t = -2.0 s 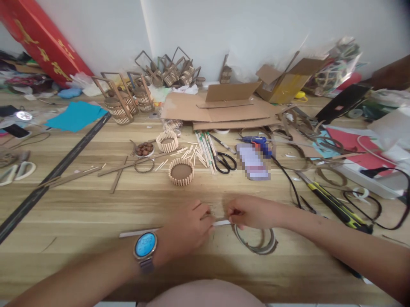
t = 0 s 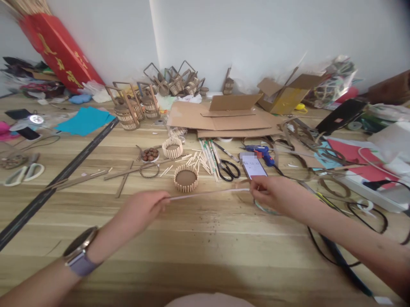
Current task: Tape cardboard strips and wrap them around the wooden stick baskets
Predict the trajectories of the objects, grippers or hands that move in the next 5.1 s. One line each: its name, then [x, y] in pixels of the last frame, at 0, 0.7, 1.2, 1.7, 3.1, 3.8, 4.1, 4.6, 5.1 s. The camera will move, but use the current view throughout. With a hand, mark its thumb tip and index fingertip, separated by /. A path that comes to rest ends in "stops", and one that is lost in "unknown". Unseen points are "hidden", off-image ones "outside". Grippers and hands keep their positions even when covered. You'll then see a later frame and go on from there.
long cardboard strip backed with white tape: [195, 195] [203, 177] [191, 190] [193, 189] [218, 177] [221, 190] [217, 211] [226, 218] [223, 217]
roll of white double-sided tape: [265, 203] [238, 205] [222, 206] [222, 206] [240, 181] [240, 198] [232, 208] [237, 213] [234, 209]
left hand: [166, 200]/[167, 208] [168, 192]/[173, 175] [181, 195]/[187, 192] [186, 189]/[183, 192] [212, 185]/[214, 176] [218, 198]/[216, 209] [209, 211]/[206, 220] [217, 217]/[215, 226] [214, 217]/[214, 225]
right hand: [254, 192]/[254, 198] [214, 194]/[217, 188] [199, 201]/[201, 197] [200, 200]/[202, 195] [230, 183]/[227, 189] [233, 194]/[223, 190] [229, 216]/[224, 213] [239, 224]/[239, 233] [236, 219]/[234, 224]

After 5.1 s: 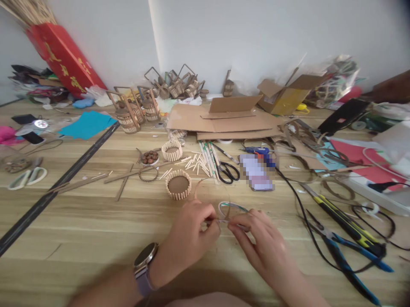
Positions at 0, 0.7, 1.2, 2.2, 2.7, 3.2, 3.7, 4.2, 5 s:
long cardboard strip backed with white tape: [221, 221] [219, 214] [216, 212] [211, 207] [215, 208] [221, 212] [221, 214] [146, 277] [144, 282]
black-handled scissors: [225, 170] [225, 170] [225, 170] [235, 178] [289, 264] [256, 265] [253, 261] [229, 251] [236, 251]
short curled cardboard strip: hidden hidden hidden hidden hidden [237, 186] [240, 210] [215, 188] [204, 166]
left hand: [212, 221]/[212, 230] [213, 213]/[213, 221] [210, 213]/[210, 220] [208, 209]/[208, 216] [211, 211]/[211, 217] [212, 225]/[215, 231] [214, 226]/[217, 230] [204, 205]/[206, 211] [211, 188]/[209, 187]
right hand: [235, 224]/[232, 229] [332, 245]/[332, 247] [338, 223]/[335, 227] [233, 180]/[234, 175] [300, 249]/[259, 257] [249, 241]/[232, 258] [240, 236]/[228, 251] [237, 257]/[221, 238] [230, 222]/[233, 225]

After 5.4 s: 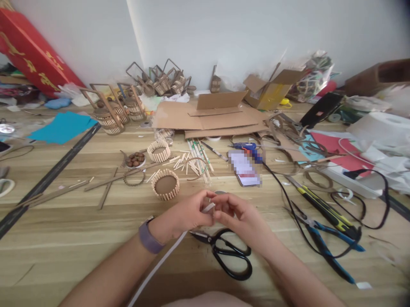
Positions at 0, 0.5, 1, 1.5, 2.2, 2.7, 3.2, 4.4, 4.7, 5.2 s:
long cardboard strip backed with white tape: [172, 249] [198, 220] [201, 161] [188, 188] [176, 181] [170, 181] [172, 181] [176, 182] stops
black-handled scissors: [225, 251] [225, 251] [225, 251] [221, 247] [230, 236] [207, 231] [208, 233] [210, 235] stops
left hand: [219, 222]/[220, 203] [193, 229]/[189, 249] [158, 198]/[159, 193] [202, 209]/[201, 198] [190, 206]/[186, 186] [185, 206]/[178, 183] [186, 208]/[180, 184] [190, 213]/[185, 187] [182, 204]/[175, 187] [182, 198]/[184, 206]
right hand: [211, 212]/[211, 207] [248, 188]/[252, 195] [231, 200]/[233, 202] [228, 254]/[216, 242] [225, 243]/[227, 223] [190, 251]/[195, 222] [192, 249]/[194, 227] [199, 247]/[194, 225] [197, 246]/[196, 226] [191, 252]/[197, 226]

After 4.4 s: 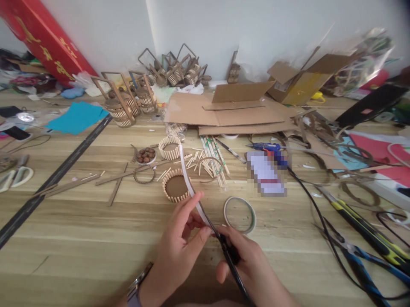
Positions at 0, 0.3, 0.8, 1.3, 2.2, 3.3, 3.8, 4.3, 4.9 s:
long cardboard strip backed with white tape: [190, 188] [191, 189] [188, 190] [192, 189] [193, 193] [166, 181] [193, 207] [197, 215] [192, 199]
black-handled scissors: [227, 252] [228, 252] [226, 255] [225, 253] [226, 255] [242, 281] [243, 266] [232, 254] [233, 250]
left hand: [206, 225]/[201, 195] [198, 216]/[189, 193] [199, 208]/[199, 217] [203, 212]/[205, 222] [205, 217]/[208, 227] [182, 227]/[193, 232] [200, 217]/[198, 221] [195, 206]/[194, 220] [203, 212]/[200, 218]
right hand: [214, 262]/[208, 237] [210, 260]/[210, 237] [204, 268]/[211, 238] [207, 269]/[210, 238] [205, 262]/[211, 238] outside/[206, 260] [235, 295]/[217, 251] [207, 272]/[214, 247] [212, 262]/[217, 239]

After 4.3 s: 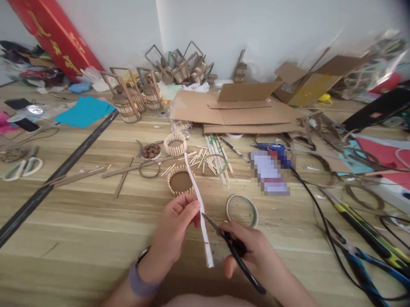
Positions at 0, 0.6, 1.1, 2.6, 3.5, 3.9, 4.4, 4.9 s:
long cardboard strip backed with white tape: [202, 209] [197, 193] [197, 195] [197, 194] [200, 198] [202, 201] [205, 202] [205, 206]
left hand: [200, 201]/[198, 213] [207, 206]/[204, 212] [208, 204]/[204, 213] [213, 209]/[210, 218] [215, 214]/[212, 222] [217, 219]/[217, 224] [222, 218]/[216, 224] [217, 214]/[214, 224]
right hand: [210, 264]/[216, 240] [214, 255]/[219, 234] [213, 258]/[219, 235] [211, 260]/[218, 236] [213, 257]/[220, 240] [214, 257]/[219, 237] [210, 253]/[221, 240] [220, 253]/[217, 235]

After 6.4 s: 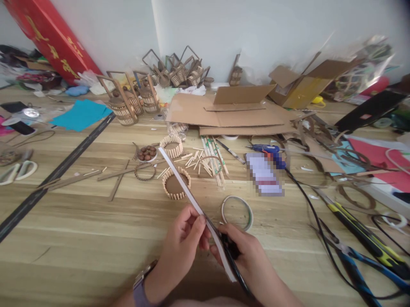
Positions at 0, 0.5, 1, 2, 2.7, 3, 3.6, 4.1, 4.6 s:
long cardboard strip backed with white tape: [201, 213] [205, 216] [206, 222] [213, 228] [214, 232] [213, 232] [216, 234] [216, 237] [217, 238]

